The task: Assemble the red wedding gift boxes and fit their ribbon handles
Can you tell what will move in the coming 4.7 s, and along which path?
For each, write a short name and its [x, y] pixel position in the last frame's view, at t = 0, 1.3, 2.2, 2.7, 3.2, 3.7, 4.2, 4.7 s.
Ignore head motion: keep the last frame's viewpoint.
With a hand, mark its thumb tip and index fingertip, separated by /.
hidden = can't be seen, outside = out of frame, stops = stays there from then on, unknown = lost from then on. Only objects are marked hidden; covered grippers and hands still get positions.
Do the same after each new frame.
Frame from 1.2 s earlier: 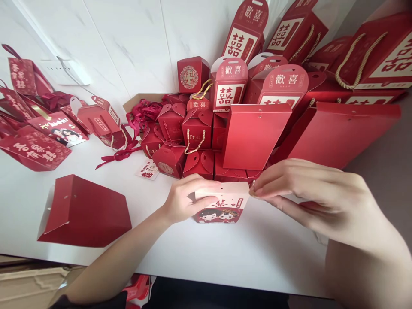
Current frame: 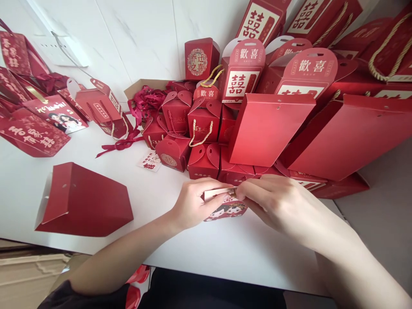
red gift box with cartoon couple: [224, 207] [226, 208] [220, 202] [221, 205] [219, 206] [223, 201] [220, 202] [209, 196]
gold strap handle: hidden hidden [243, 205] [244, 210] [233, 205] [216, 207] [224, 207] [214, 205]
left hand: [226, 195]/[233, 189] [229, 195]/[234, 191] [218, 186]/[223, 178] [223, 193]/[226, 183] [220, 190]/[225, 182] [218, 188]/[220, 182] [220, 191]/[222, 188] [217, 181]/[215, 180]
right hand: [249, 195]/[249, 207] [247, 194]/[244, 201] [236, 185]/[231, 189] [233, 186]/[230, 188] [228, 189]/[226, 188] [228, 186]/[226, 188] [230, 186]/[235, 187] [216, 187]/[226, 188]

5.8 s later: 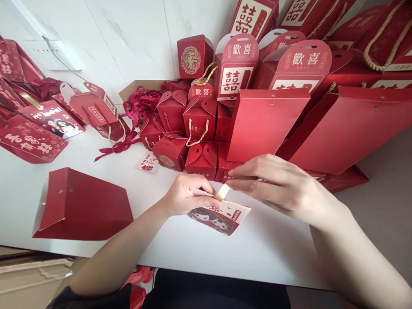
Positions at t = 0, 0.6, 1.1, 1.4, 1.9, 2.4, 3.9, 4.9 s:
gold strap handle: [222, 192] [215, 190] [216, 190] [214, 192] [212, 192] [212, 191] [208, 199] [221, 176]
left hand: [221, 205]/[212, 202] [211, 213]/[205, 200] [216, 210]/[205, 196] [214, 212]/[203, 198] [212, 213]/[203, 198] [213, 212]/[203, 197] [216, 211]/[205, 177] [211, 191]/[214, 197]
right hand: [249, 188]/[229, 189] [220, 191]/[216, 204] [223, 192]/[217, 205] [224, 197]/[216, 204] [222, 197]/[217, 204] [223, 196]/[222, 205] [219, 204]/[221, 206] [223, 186]/[226, 185]

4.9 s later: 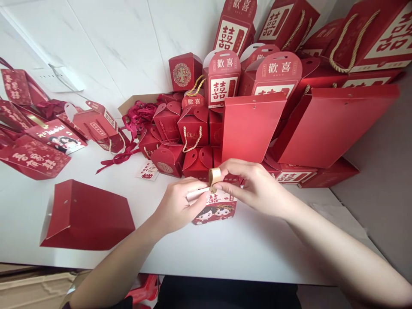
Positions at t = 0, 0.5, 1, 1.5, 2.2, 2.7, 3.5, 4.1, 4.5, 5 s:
red gift box with cartoon couple: [215, 208] [214, 204] [211, 204] [210, 203] [209, 203] [208, 203] [208, 201] [206, 202] [205, 203] [206, 206]
gold strap handle: [214, 177] [209, 172] [207, 172] [207, 173] [206, 173] [206, 175] [202, 171] [203, 176] [200, 175] [203, 182]
left hand: [207, 193]/[210, 198] [209, 189]/[209, 192] [207, 187]/[208, 190] [207, 188]/[208, 190] [207, 187]/[208, 187] [205, 187]/[206, 191] [202, 183]/[199, 191] [201, 188]/[203, 189] [196, 184]/[198, 191] [207, 189]/[209, 187]
right hand: [217, 186]/[219, 185] [213, 182]/[217, 184] [215, 187]/[214, 180] [213, 192]/[215, 183] [214, 189]/[215, 183] [213, 186]/[215, 179] [214, 181]/[214, 178] [210, 187]/[212, 188] [213, 183]/[211, 187] [208, 190]/[208, 189]

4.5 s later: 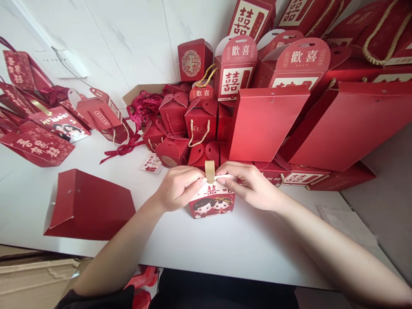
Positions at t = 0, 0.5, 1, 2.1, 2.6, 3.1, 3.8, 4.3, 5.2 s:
red gift box with cartoon couple: [212, 200] [212, 203] [213, 200] [43, 153] [68, 136] [67, 133] stops
gold strap handle: [210, 171] [212, 178] [213, 173] outside [38, 113] [41, 116] stops
plain red gift box: [89, 205] [89, 205] [89, 205] [89, 205] [89, 205] [116, 201] [218, 184] [226, 185] [228, 186]
left hand: [203, 179]/[204, 188] [214, 185]/[215, 183] [216, 189]/[217, 178] [22, 100]/outside [59, 125]/[40, 130] [112, 205]/[123, 187] [210, 206]/[209, 175] [129, 109]/[134, 108] [133, 87]/[132, 85]
right hand: [221, 179]/[218, 184] [217, 187]/[216, 185] [235, 162]/[225, 164] [202, 207]/[203, 214] [199, 206]/[202, 213] [201, 204]/[201, 211] [245, 173]/[242, 179] [279, 172]/[258, 171] [265, 174]/[253, 179]

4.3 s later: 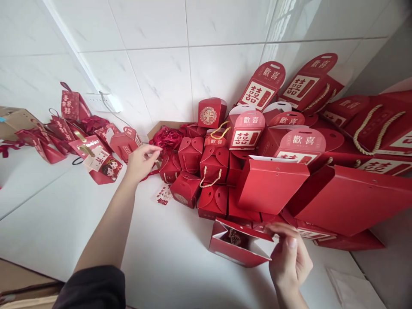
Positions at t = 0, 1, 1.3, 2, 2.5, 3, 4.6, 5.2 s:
bunch of crimson ribbons: [166, 139] [164, 138] [165, 143] [156, 147] [163, 134] [158, 148] [163, 150] [161, 153]
left hand: [158, 151]/[161, 149] [160, 125]/[159, 122] [172, 135]/[167, 129] [177, 142]/[178, 140] [154, 127]/[158, 124] [145, 160]/[151, 155] [167, 136]/[165, 137] [163, 135]/[160, 126]
right hand: [290, 238]/[270, 230] [277, 233]/[264, 233] [275, 231]/[263, 233] [271, 227]/[259, 230] [269, 228]/[258, 231] stops

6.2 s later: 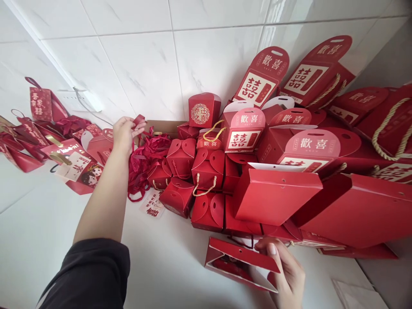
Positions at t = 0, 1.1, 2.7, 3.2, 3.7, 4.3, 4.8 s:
plain red gift box: [241, 264] outside hidden outside [244, 272] [247, 276] [246, 284]
red strap handle: [138, 121] [214, 263] [320, 263] [306, 305] outside outside [359, 296]
white card with red characters: [153, 204] hidden hidden hidden outside [310, 308] [325, 302]
left hand: [136, 127]/[137, 124] [193, 221]/[190, 232] outside unknown
right hand: [271, 248]/[258, 249] outside/[228, 300] outside outside outside outside [348, 298]/outside

